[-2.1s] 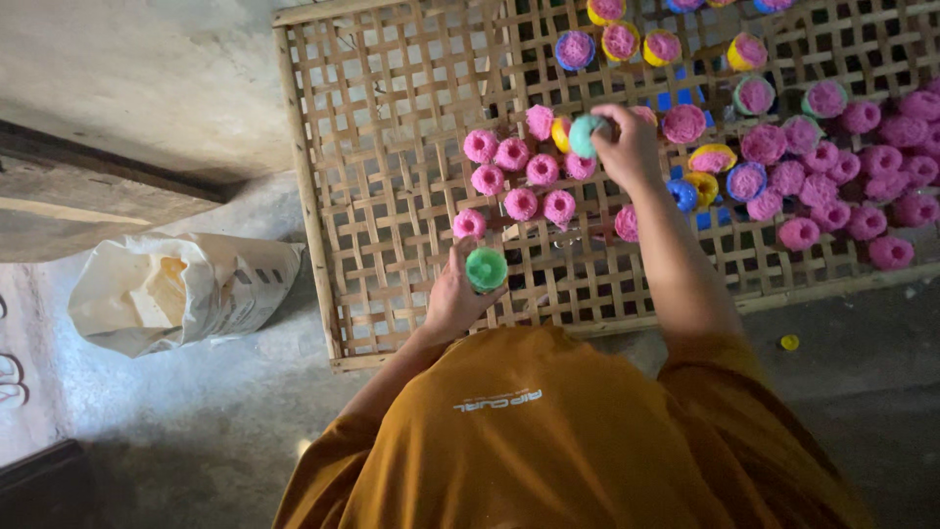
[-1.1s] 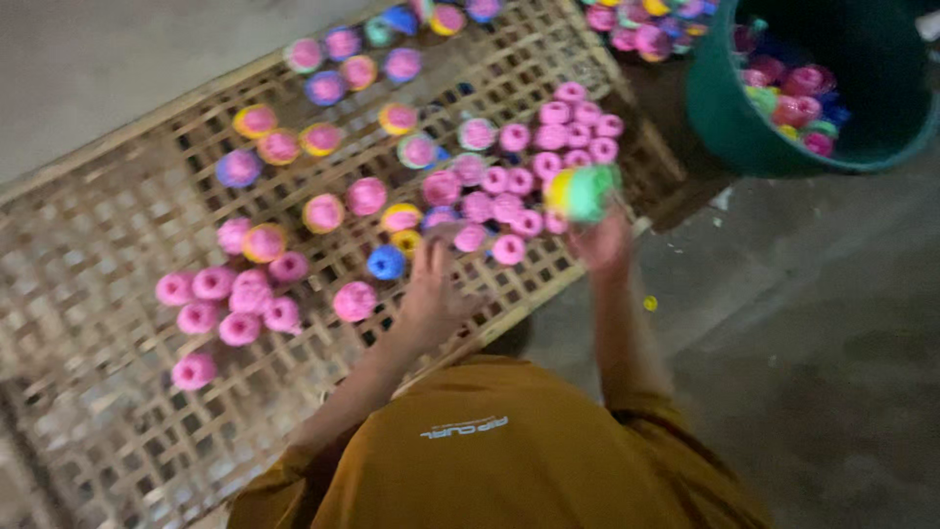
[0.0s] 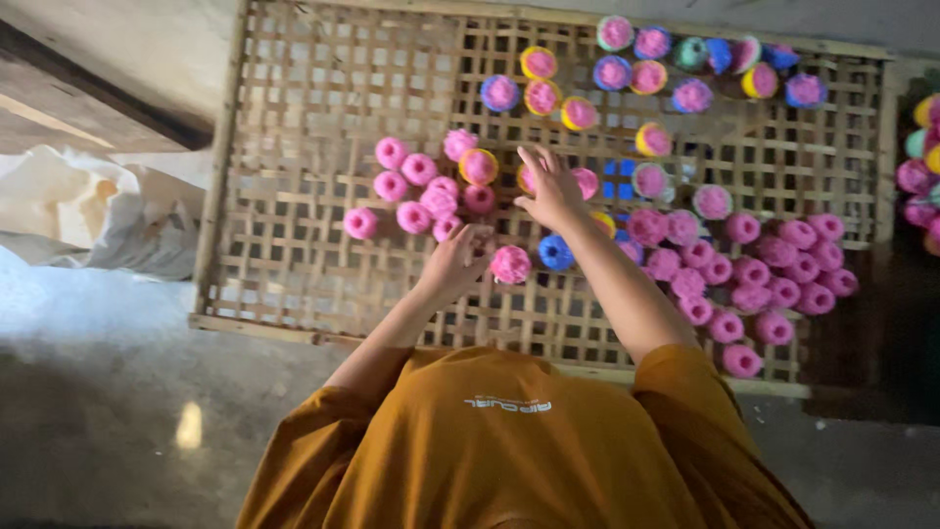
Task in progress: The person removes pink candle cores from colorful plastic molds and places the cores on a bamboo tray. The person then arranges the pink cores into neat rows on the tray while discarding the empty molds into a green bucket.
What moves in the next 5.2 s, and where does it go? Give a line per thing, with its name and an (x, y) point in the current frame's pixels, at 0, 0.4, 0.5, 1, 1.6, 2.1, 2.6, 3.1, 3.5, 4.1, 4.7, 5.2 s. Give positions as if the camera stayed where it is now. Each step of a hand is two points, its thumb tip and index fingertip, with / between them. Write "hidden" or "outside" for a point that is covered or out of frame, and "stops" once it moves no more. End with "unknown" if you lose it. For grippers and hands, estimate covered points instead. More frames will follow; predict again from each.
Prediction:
yellow mold: (477, 166) (479, 169) (482, 168) (527, 154) (522, 273) hidden hidden hidden hidden hidden hidden hidden
yellow mold: (527, 178) (420, 246) (411, 254) (399, 244) (514, 292) hidden hidden hidden hidden hidden hidden hidden
blue mold: (557, 251) (557, 251) (557, 251) (557, 251) (557, 251) (557, 251) (519, 225) (498, 233) (529, 192) (547, 206) (581, 226) (819, 267)
yellow mold: (602, 223) (602, 223) (602, 223) (602, 223) (602, 223) (602, 223) (583, 209) (593, 216) (567, 256) (495, 267) (496, 263) (802, 287)
yellow mold: (579, 251) (579, 251) (579, 251) (579, 251) (579, 251) (579, 251) (579, 251) (579, 251) (579, 251) (579, 251) (579, 251) (536, 248)
left hand: (488, 259)/(487, 232) (411, 217)/(438, 218) (412, 232)/(425, 226) (413, 253)/(411, 220) (515, 318)/(516, 242) (557, 281)/(557, 235) (536, 243)/(522, 208) (507, 244)/(502, 206) (512, 240)/(507, 205) (493, 248)/(497, 244) (484, 239)/(501, 232) (558, 283)/(551, 244)
right hand: (518, 197)/(524, 150) (485, 162)/(493, 148) (493, 157)/(501, 152) (521, 164)/(542, 147) (558, 270)/(545, 256) outside (569, 224)/(581, 210) (565, 234)/(597, 221) (552, 272)/(574, 260) (565, 213)/(568, 217) (576, 234)/(598, 206) (821, 296)/(810, 275)

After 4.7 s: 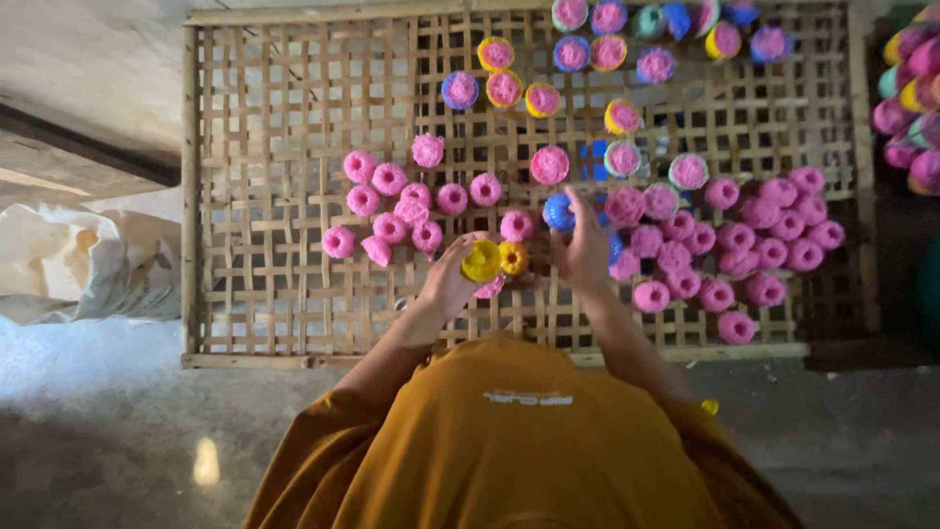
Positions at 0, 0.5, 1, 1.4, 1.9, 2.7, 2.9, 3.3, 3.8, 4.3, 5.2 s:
blue mold: (560, 213) (804, 223) hidden hidden hidden hidden hidden hidden hidden hidden hidden
yellow mold: (480, 262) (789, 246) hidden hidden hidden hidden hidden hidden hidden hidden hidden
yellow mold: (511, 259) (518, 240) (513, 257) (458, 231) (448, 231) hidden hidden hidden hidden hidden hidden
pink mold: (489, 285) (489, 285) (489, 285) (489, 285) (489, 285) (493, 284) (489, 285) (501, 276) (481, 285) (440, 270) (895, 291)
blue mold: (601, 245) (601, 245) (601, 245) (601, 245) (601, 245) (601, 245) (601, 245) (601, 245) (576, 252) (553, 258) (923, 256)
left hand: (466, 238)/(482, 229) (545, 273)/(533, 235) (520, 276)/(517, 238) (478, 251)/(458, 205) (469, 245)/(434, 205) (501, 297)/(490, 249) (494, 292)/(485, 256) (450, 259)/(450, 244) (470, 255)/(500, 256) (418, 255)/(443, 251) (612, 280)/(618, 239)
right hand: (557, 221)/(575, 190) (810, 252)/(797, 232) (674, 170)/(672, 157) (546, 163)/(555, 162) (547, 183)/(575, 149) outside (629, 263)/(623, 251) (489, 292)/(511, 268) (561, 246)/(565, 232) (569, 258)/(570, 256) outside/(926, 273)

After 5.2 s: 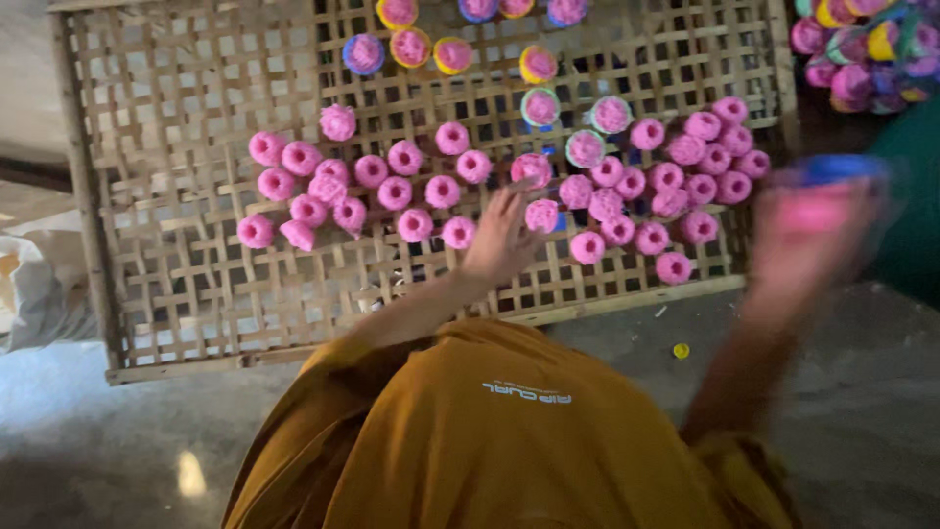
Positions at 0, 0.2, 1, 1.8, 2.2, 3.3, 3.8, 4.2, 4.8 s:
pink mold: (532, 172) (530, 169) (448, 218) (437, 170) (374, 217) (440, 190) hidden hidden hidden
yellow mold: (452, 56) (452, 56) (452, 56) (452, 56) (451, 54) (441, 162) hidden hidden hidden
mint green mold: (540, 107) (540, 107) (540, 107) (540, 107) (540, 107) (540, 107) (540, 107) (547, 109) (489, 90)
mint green mold: (611, 115) (611, 115) (611, 115) (611, 115) (611, 115) (611, 115) (611, 115) (610, 116) (555, 113)
left hand: (540, 235)/(541, 191) (526, 202)/(545, 168) (437, 258)/(436, 209) (402, 205)/(365, 159) (372, 202)/(372, 194) (430, 189)/(424, 158) (527, 199)/(530, 175) (532, 118)/(543, 93) (500, 105)/(488, 69)
right hand: (864, 193)/(845, 189) outside (463, 223)/(461, 208) (429, 196)/(438, 165) (466, 58)/(465, 54) (479, 166)/(479, 137) outside (623, 103)/(631, 103) (564, 137)/(593, 105)

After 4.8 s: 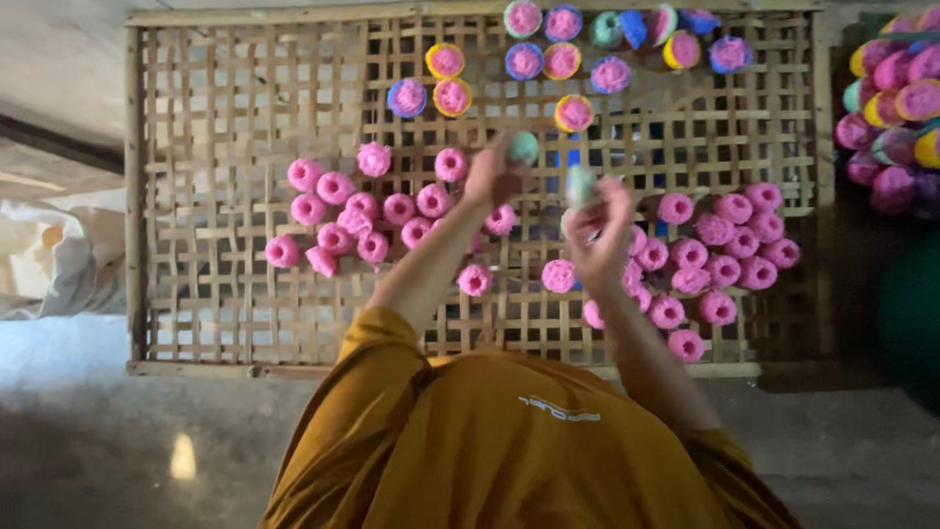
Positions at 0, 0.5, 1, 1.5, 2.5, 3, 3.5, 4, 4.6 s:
mint green mold: (521, 148) (460, 241) (494, 251) (525, 261) hidden hidden hidden hidden hidden
mint green mold: (582, 185) (511, 250) (489, 254) (578, 255) hidden hidden hidden hidden hidden
mint green mold: (596, 220) (596, 220) (596, 220) (596, 220) (596, 220) (521, 240) (498, 182) hidden hidden
left hand: (530, 162)/(524, 127) (462, 242)/(458, 224) (445, 237)/(451, 227) (511, 279)/(528, 240) (548, 245)/(555, 209) (505, 260)/(509, 210) (400, 250)/(380, 205) (477, 175)/(472, 141) (602, 16)/outside
right hand: (588, 206)/(620, 180) (503, 267)/(512, 238) (483, 264)/(505, 242) (565, 265)/(594, 244) (766, 227)/(778, 211) (530, 236)/(538, 211) (533, 201)/(553, 182) outside outside

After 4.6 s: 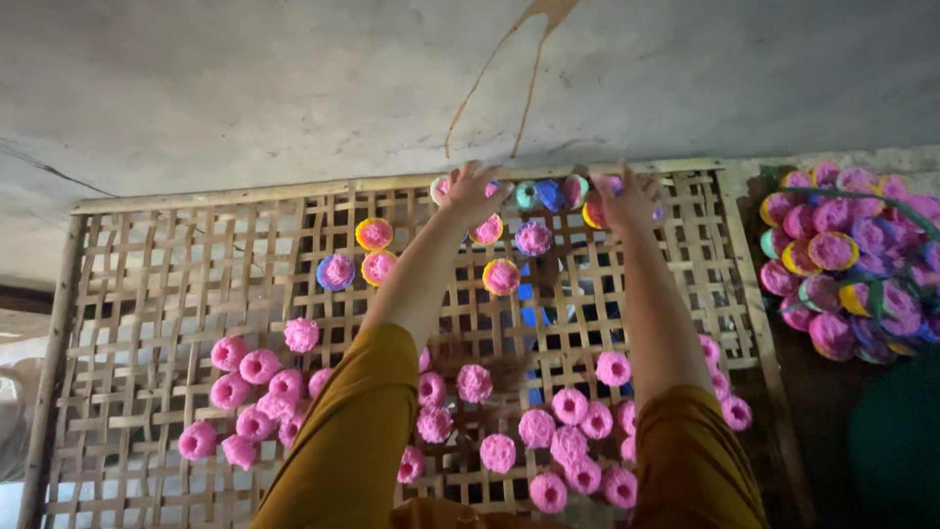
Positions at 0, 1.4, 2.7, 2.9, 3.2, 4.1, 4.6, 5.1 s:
mint green mold: (442, 190) (391, 302) (373, 303) (338, 318) (301, 399) (291, 412) hidden hidden
blue mold: (492, 190) (353, 350) (353, 350) (353, 350) (353, 350) (340, 324) (260, 441) (247, 429)
blue mold: hidden (308, 400) (271, 430) (273, 417) (269, 427) hidden hidden hidden
yellow mold: (595, 213) (436, 343) stops
blue mold: (655, 213) (474, 291) stops
left hand: (517, 189)/(504, 162) (318, 409)/(327, 365) (255, 406)/(287, 386) (269, 395)/(295, 367) (258, 396)/(304, 389) (285, 386)/(317, 376) (266, 410)/(309, 397) (253, 408)/(289, 389)
right hand: (583, 172)/(618, 151) (335, 402)/(338, 391) (385, 291)/(394, 273) (369, 320)/(362, 286) (349, 363)/(337, 344) (381, 319)/(403, 284) (347, 266)/(344, 260) (341, 268)/(348, 233)

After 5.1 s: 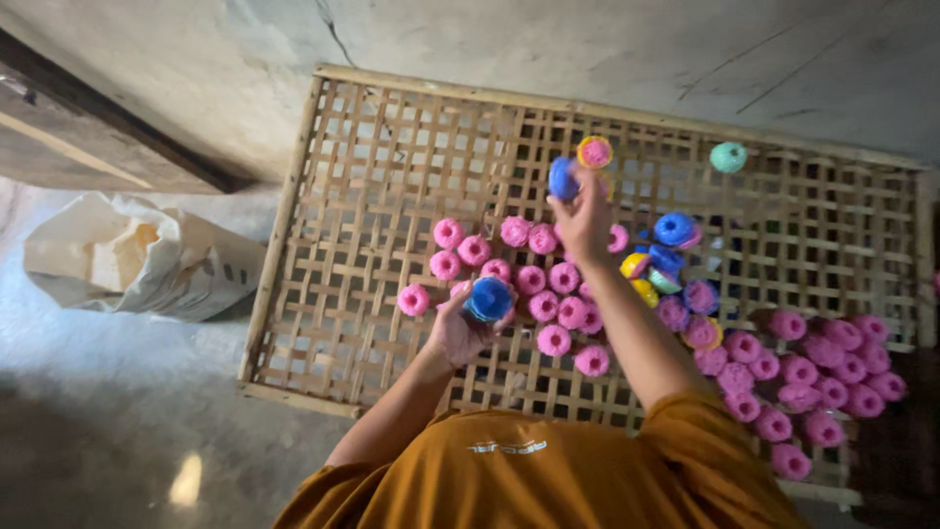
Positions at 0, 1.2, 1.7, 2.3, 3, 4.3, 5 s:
yellow mold: (595, 191) (595, 191) (600, 203) (540, 296) (505, 303) (719, 426) hidden
blue mold: (674, 229) (674, 229) (657, 239) (561, 256) (612, 236) (765, 407) hidden
left hand: (467, 286)/(491, 279) (632, 226)/(636, 186) (599, 216)/(601, 184) (532, 302)/(527, 273) (497, 304)/(510, 280) (673, 442)/(688, 387) (631, 325)/(663, 301)
right hand: (560, 184)/(583, 152) outside (675, 246)/(662, 222) (664, 266)/(669, 251) (603, 235)/(619, 226) (757, 405)/(779, 394) outside

